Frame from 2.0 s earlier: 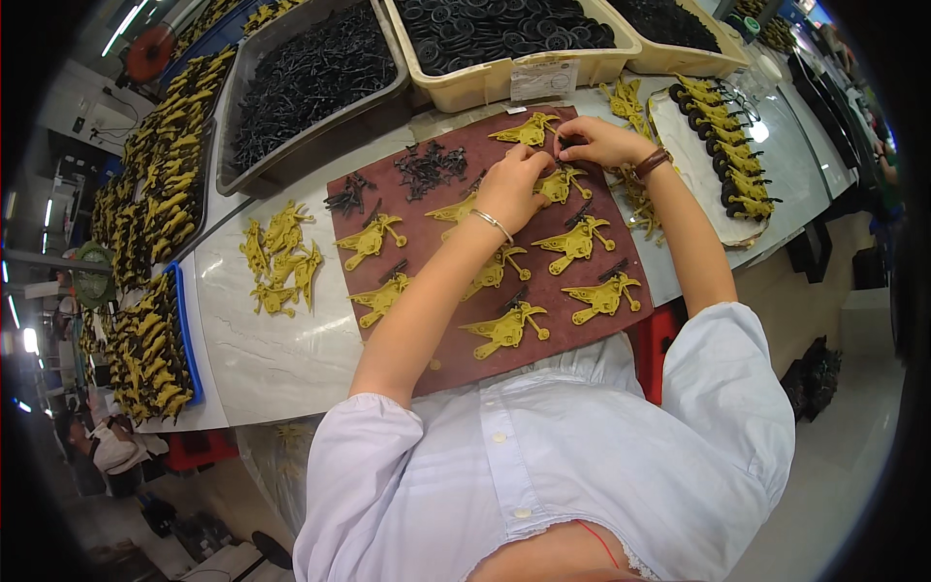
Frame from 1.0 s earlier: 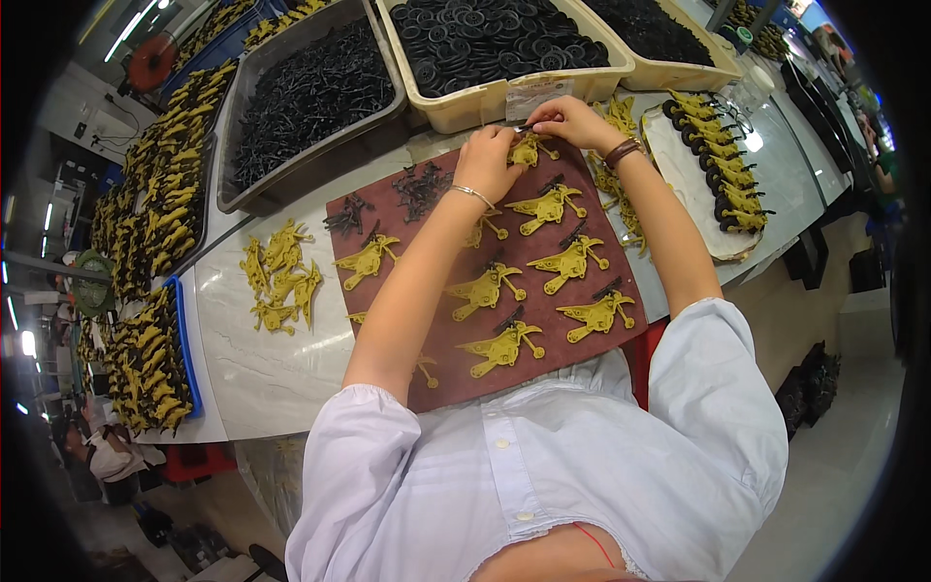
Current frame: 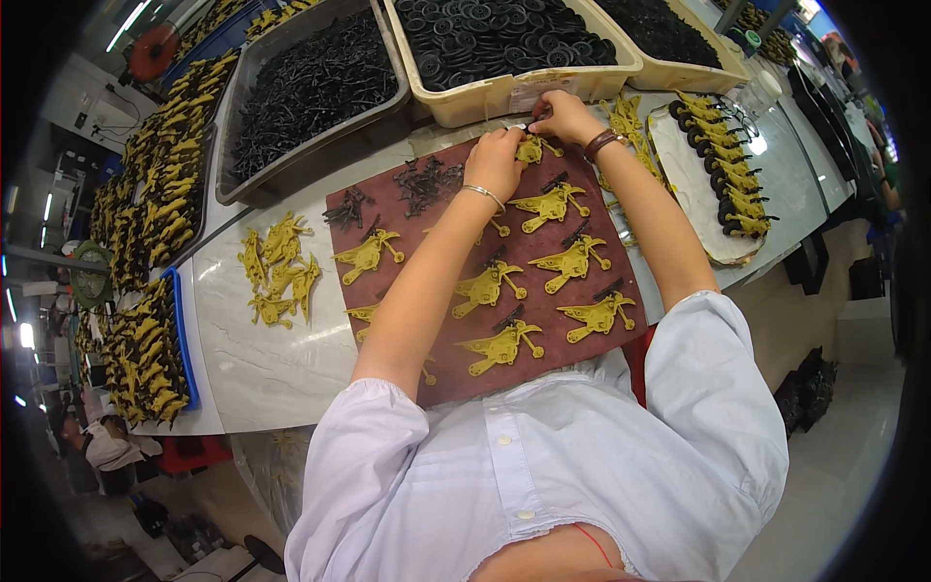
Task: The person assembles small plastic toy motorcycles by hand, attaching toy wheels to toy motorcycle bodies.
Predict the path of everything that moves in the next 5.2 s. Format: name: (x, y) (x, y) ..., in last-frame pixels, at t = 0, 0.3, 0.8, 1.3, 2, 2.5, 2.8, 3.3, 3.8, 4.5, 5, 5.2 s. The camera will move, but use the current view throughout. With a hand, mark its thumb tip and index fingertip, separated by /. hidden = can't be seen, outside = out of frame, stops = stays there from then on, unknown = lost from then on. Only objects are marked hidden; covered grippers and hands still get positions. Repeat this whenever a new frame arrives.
handful of black toy wheels: hidden hidden hidden hidden (475, 64) (501, 57) (495, 51) (443, 281) (505, 327) (473, 346) (482, 338) (483, 338)
black toy wheel: hidden hidden hidden hidden hidden hidden hidden (398, 267) (345, 273) (343, 282) stops
black toy wheel: hidden hidden hidden hidden hidden hidden hidden hidden hidden (452, 350) (363, 326) (366, 324)
left hand: (522, 161)/(520, 141) (498, 144)/(494, 118) (334, 252)/(329, 232) (331, 301)/(328, 287) (338, 323)/(335, 309) (347, 315)/(345, 300) (361, 299)/(361, 283) (400, 282)/(390, 246) (339, 276)/(338, 267) (442, 357)/(439, 334) (356, 332)/(353, 322) (359, 329)/(356, 322)
right hand: (531, 132)/(541, 118) (523, 74)/(532, 71) (495, 87)/(486, 42) (464, 87)/(474, 42) (454, 74)/(475, 64) (475, 54)/(487, 54) (471, 47)/(482, 42) (443, 315)/(434, 281) (501, 361)/(497, 329) (463, 383)/(456, 345) (460, 352)/(460, 329) (462, 349)/(462, 326)

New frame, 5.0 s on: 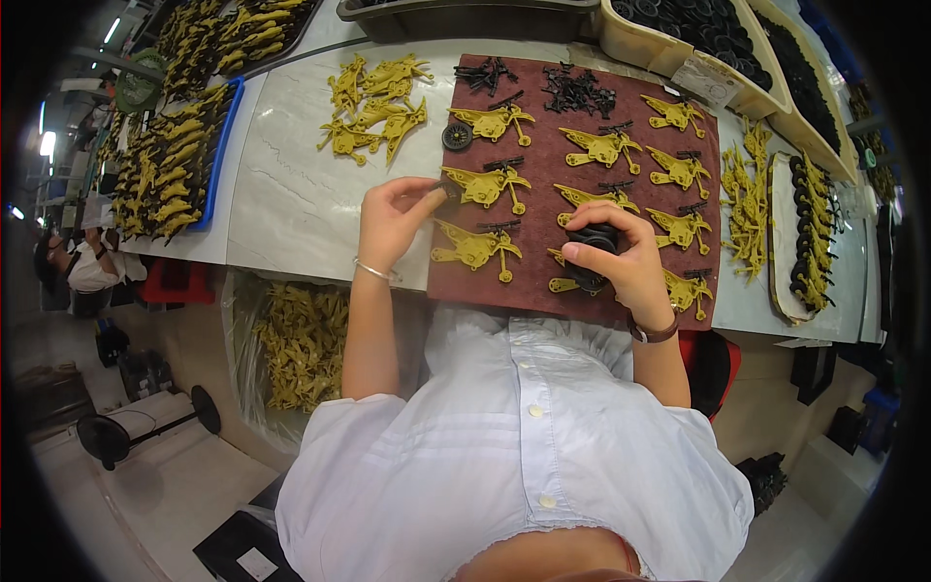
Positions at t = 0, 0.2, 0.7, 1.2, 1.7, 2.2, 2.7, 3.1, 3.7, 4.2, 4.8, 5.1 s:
handful of black toy wheels: (592, 253) (593, 253) (592, 252) (599, 255) (596, 257) (566, 254) (553, 255) (555, 260) (554, 263) (518, 250) (517, 243) (566, 240)
black toy wheel: hidden hidden hidden hidden hidden hidden (503, 270) (439, 265) (441, 257) stops
left hand: (441, 196)/(438, 186) (443, 195)/(439, 189) (444, 201)/(435, 183) (471, 199)/(473, 170) (464, 266)/(467, 239) (476, 267)/(482, 236) (486, 273)/(483, 252) (431, 265)/(425, 254) (430, 254)/(424, 246) (472, 219)/(516, 200) (476, 215)/(507, 200) (472, 223)/(495, 217)
right hand: (565, 257)/(571, 234) (569, 255)/(575, 233) (568, 254)/(574, 232) (575, 256)/(581, 234) (575, 251)/(579, 232) (569, 222)/(553, 218) (537, 236)/(537, 225) (543, 238)/(540, 228) (541, 241)/(537, 231) (503, 251)/(503, 223) (521, 254)/(520, 234) (588, 206)/(569, 201)

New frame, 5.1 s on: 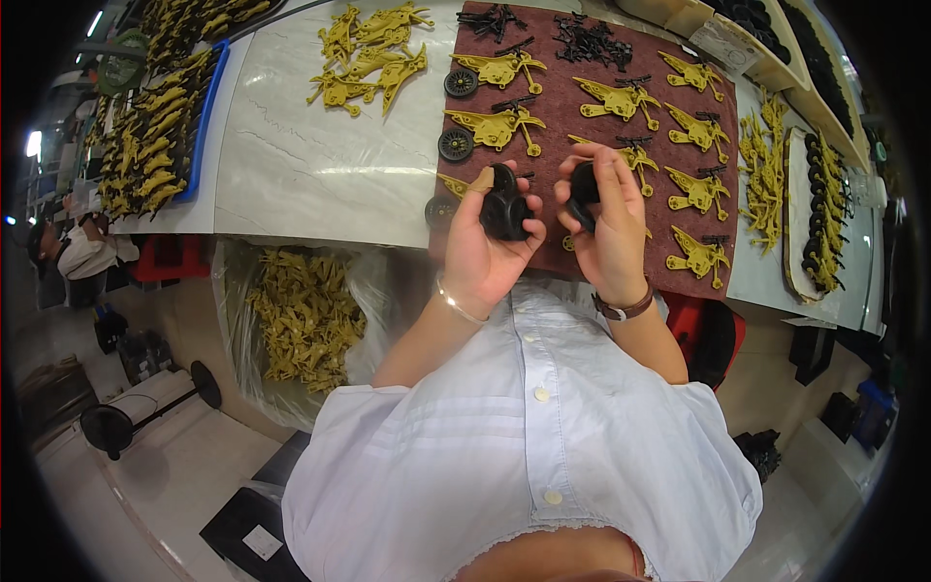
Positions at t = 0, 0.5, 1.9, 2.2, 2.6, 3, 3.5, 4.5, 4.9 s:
handful of black toy wheels: (583, 194) (614, 243) (590, 253) (595, 251) (606, 251) (609, 253) (629, 202) hidden hidden
black toy wheel: hidden (495, 238) (520, 234) stops
black toy wheel: hidden (605, 226) (568, 246) stops
black toy wheel: hidden hidden hidden (495, 178) (512, 150) (527, 153) (534, 150) stops
black toy wheel: hidden hidden hidden hidden hidden hidden (601, 189) (580, 174) (580, 174)
left hand: (478, 173)/(503, 167) (497, 232)/(497, 229) (509, 221)/(504, 203) (453, 162)/(487, 152) (495, 146)/(496, 124) (532, 141)/(531, 125) (534, 141)/(528, 123) (556, 266)/(562, 252) (552, 269)/(558, 267)
right hand: (609, 157)/(587, 151) (602, 230)/(596, 202) (565, 258)/(568, 234) (569, 253)/(573, 230) (575, 253)/(584, 230) (576, 250)/(584, 227) (603, 193)/(607, 168) (656, 261)/(665, 219) (647, 271)/(656, 245)

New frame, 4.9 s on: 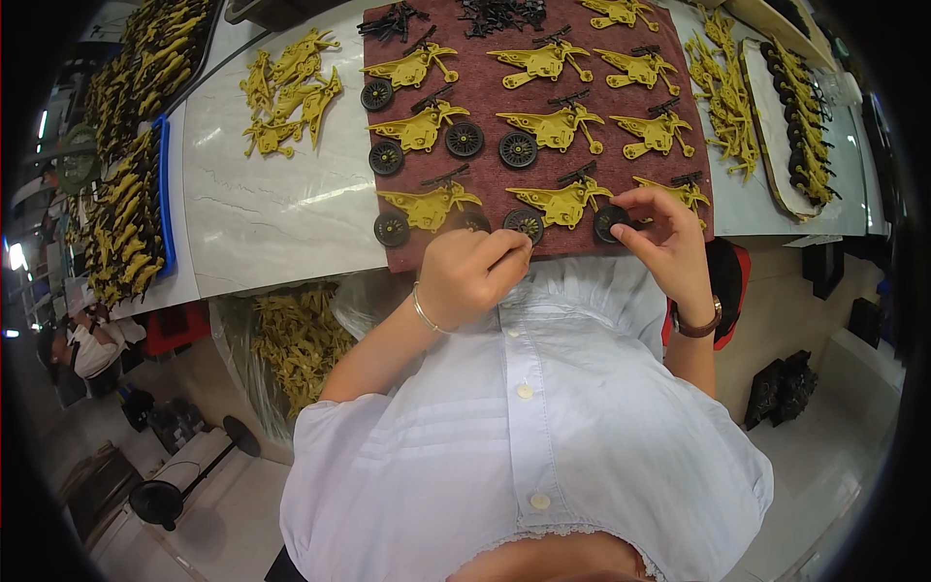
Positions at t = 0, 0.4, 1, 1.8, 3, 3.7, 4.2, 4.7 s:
black toy wheel: hidden hidden hidden (523, 67) (510, 82) stops
black toy wheel: hidden hidden hidden (390, 87) (457, 63) (452, 74) stops
left hand: (514, 255)/(518, 252) (510, 256)/(514, 250) (524, 243)/(526, 231) (413, 80)/(412, 59) (423, 157)/(411, 99) (419, 157)/(406, 106) (407, 161)/(392, 124) (393, 171)/(379, 146)
right hand: (617, 230)/(620, 201) (613, 233)/(614, 209) (602, 232)/(607, 204) (519, 80)/(512, 52) (462, 49)/(457, 42) outside outside outside

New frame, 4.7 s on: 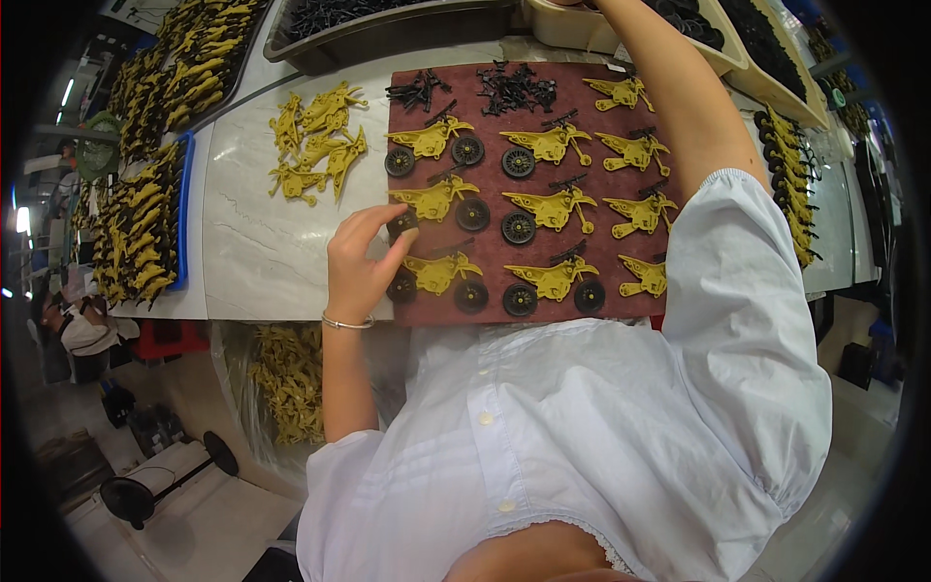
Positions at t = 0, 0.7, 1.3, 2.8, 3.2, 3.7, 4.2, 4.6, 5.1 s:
black toy wheel: hidden hidden hidden (606, 217) (591, 223) stops
black toy wheel: hidden hidden hidden hidden hidden (607, 159) (583, 152) (586, 150) (598, 145)
black toy wheel: hidden hidden hidden hidden hidden hidden (536, 243) (549, 256) (560, 260)
left hand: (406, 238)/(396, 214) (368, 278)/(359, 261) (405, 235)/(394, 208) (541, 224)/(545, 201) (527, 227)/(539, 208) (537, 243)/(548, 218) (551, 250)/(545, 231) (560, 270)/(567, 242) (560, 273)/(566, 250)
right hand: (539, 5)/outside outside outside (604, 225)/(603, 197) (592, 220)/(593, 197) (596, 170)/(597, 141) (579, 161)/(586, 139) (584, 155)/(586, 134) (594, 149)/(595, 135)

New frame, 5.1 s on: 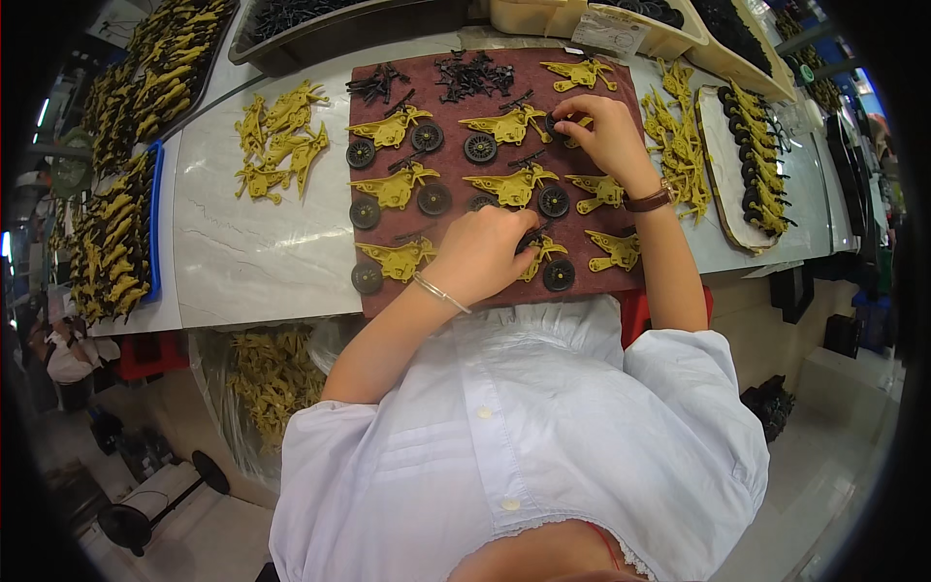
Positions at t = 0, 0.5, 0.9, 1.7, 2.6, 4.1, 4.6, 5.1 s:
black toy wheel: (561, 125) (546, 137) (547, 138) (547, 135) hidden hidden hidden hidden
black toy wheel: (527, 240) (523, 239) (499, 198) (492, 164) (548, 115) (586, 142) stops
left hand: (528, 253)/(532, 230) (531, 251)/(530, 225) (510, 201)/(507, 181) (498, 156)/(500, 140) (542, 116)/(530, 111) (567, 122)/(572, 116) (569, 121)/(575, 114) (567, 133)/(575, 119)
right hand: (557, 129)/(557, 116) (550, 139)/(547, 127) (552, 136)/(548, 128) (569, 91)/(567, 80) (578, 98)/(572, 98) (585, 135)/(585, 130) (581, 134)/(587, 125) outside

